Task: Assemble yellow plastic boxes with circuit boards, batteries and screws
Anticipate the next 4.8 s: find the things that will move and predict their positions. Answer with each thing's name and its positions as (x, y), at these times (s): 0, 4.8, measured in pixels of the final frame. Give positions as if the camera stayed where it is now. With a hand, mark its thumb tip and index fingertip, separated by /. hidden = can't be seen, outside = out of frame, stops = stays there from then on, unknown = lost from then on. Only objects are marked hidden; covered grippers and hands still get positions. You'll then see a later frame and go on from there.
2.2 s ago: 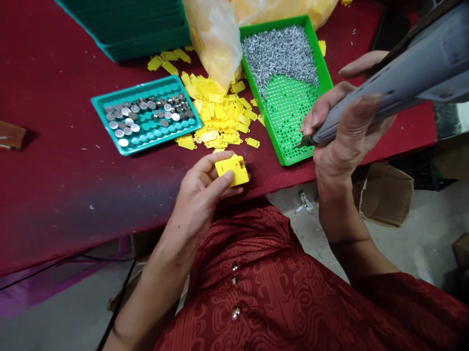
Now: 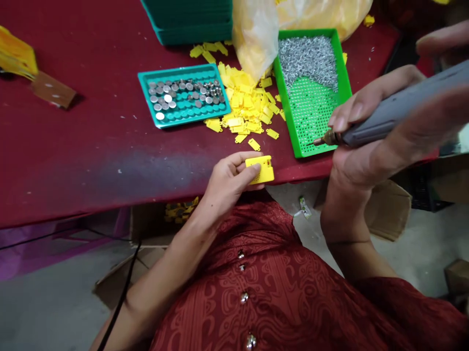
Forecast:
left hand: (264, 165)/(261, 157) (72, 200)/(99, 196)

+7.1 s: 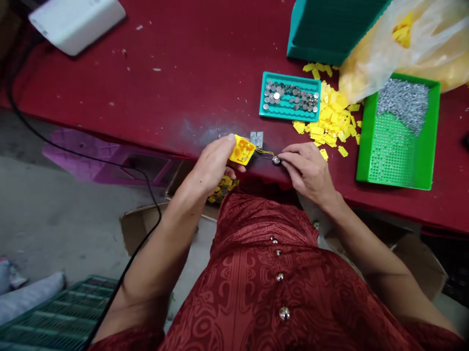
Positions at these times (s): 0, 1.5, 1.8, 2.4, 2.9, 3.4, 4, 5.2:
yellow plastic box: (242, 150) (259, 150) (267, 149) (279, 154) (276, 161) (268, 162) (237, 155) hidden
small brown and grey circuit board: (256, 139) (260, 129) (274, 130) (291, 140) (287, 142) (285, 143) (228, 146) (237, 153)
small round wired buzzer: (276, 160) (274, 150) (270, 156) (281, 160) hidden hidden hidden hidden
left hand: (237, 137)/(247, 147) (259, 151)/(266, 148) (267, 154)/(271, 147) (274, 154)/(276, 147) (288, 167)/(273, 153) (290, 174)/(275, 159) (263, 167)/(261, 149) unknown
right hand: (283, 161)/(276, 159) (277, 153)/(275, 153) (275, 164)/(270, 163) (282, 163)/(284, 164) (307, 158)/(304, 156) (300, 121)/(283, 143) (260, 156)/(261, 144) (276, 164)/(271, 160)

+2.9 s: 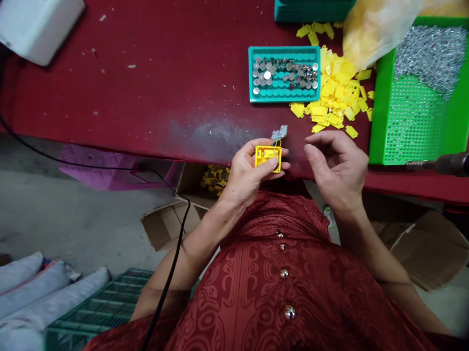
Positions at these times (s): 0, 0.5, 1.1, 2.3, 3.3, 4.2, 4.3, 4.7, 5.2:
yellow plastic box: (268, 159) (265, 167) (245, 155) hidden (269, 159) (268, 160) (268, 163) (274, 161) (279, 164)
small brown and grey circuit board: (279, 134) (282, 137) (245, 148) (261, 156) (267, 146) (275, 178) (275, 183) (269, 184) (280, 166)
left hand: (287, 160)/(269, 145) (288, 170)/(271, 153) (257, 164)/(254, 143) unknown
right hand: (308, 146)/(304, 145) (295, 105)/(280, 132) (251, 153)/(251, 139) (268, 162)/(260, 160) (273, 145)/(272, 144) (287, 179)/(278, 182) (288, 184)/(277, 191) (285, 192)/(268, 199) (285, 160)/(273, 161)

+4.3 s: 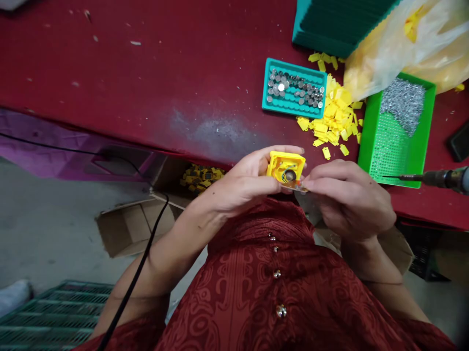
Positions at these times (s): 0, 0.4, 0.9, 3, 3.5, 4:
yellow plastic box: (286, 168) (287, 167) (292, 170) (315, 168) (327, 165) (340, 168)
small brown and grey circuit board: (295, 187) (285, 188) (294, 172) (315, 168) (327, 166) (339, 169)
left hand: (297, 186)/(302, 153) (297, 171)/(297, 151) (296, 185)/(300, 154) (328, 167)/(322, 154) (338, 165)/(333, 155) (343, 172)/(342, 158)
right hand: (306, 190)/(299, 195) (298, 196)/(284, 202) (299, 167)/(288, 167) unknown

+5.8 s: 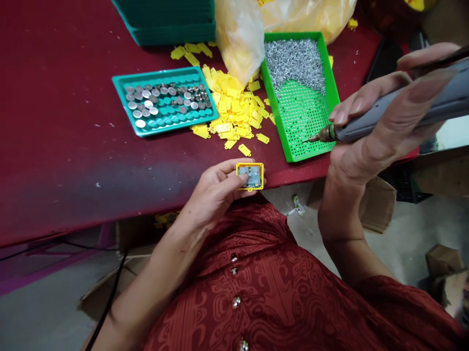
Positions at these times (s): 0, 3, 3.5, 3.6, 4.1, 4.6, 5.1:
yellow plastic box: (250, 176) (261, 199) (253, 183) (233, 182) (154, 185) (155, 168) (159, 166)
small brown and grey circuit board: (250, 176) (262, 201) (256, 185) (234, 183) hidden hidden hidden
left hand: (258, 175)/(255, 166) (264, 199)/(273, 207) (251, 189)/(259, 170) (234, 186)/(241, 166) (153, 175)/(171, 158) (131, 151)/(164, 153) (138, 151)/(165, 150)

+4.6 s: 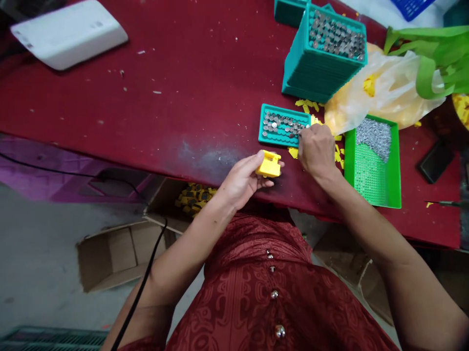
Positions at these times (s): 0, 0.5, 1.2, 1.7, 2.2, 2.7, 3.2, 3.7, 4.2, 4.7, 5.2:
yellow plastic box: (269, 164) (271, 164) (273, 163) (257, 161) (258, 161) (259, 163) (258, 160) (261, 161) (266, 166) (267, 166) (275, 169)
silver button battery: hidden hidden (277, 157) (261, 155) (261, 155) (262, 155) (262, 155) (264, 157) (266, 160) (267, 162) (275, 165)
silver button battery: hidden hidden hidden hidden (274, 131) (267, 141) (258, 154) (260, 157) (262, 159) (264, 162) (273, 164)
silver button battery: hidden hidden hidden hidden hidden hidden hidden (258, 156) (260, 159) (261, 162) (269, 164)
left hand: (269, 149)/(277, 157) (270, 151)/(278, 156) (275, 156)/(278, 155) (256, 151)/(261, 149) (256, 150)/(262, 149) (263, 154)/(266, 149) (258, 156)/(261, 150) (261, 157)/(262, 149) (272, 166)/(271, 154) (276, 168)/(274, 159) (285, 172)/(280, 160)
right hand: (305, 137)/(297, 139) (301, 128)/(298, 131) (282, 149)/(284, 153) (270, 130)/(264, 133) (275, 134)/(270, 138) (260, 152)/(270, 152) (278, 129)/(274, 128) (262, 154)/(262, 157) (262, 162)/(274, 159) (299, 156)/(300, 159) (290, 169)/(287, 172)

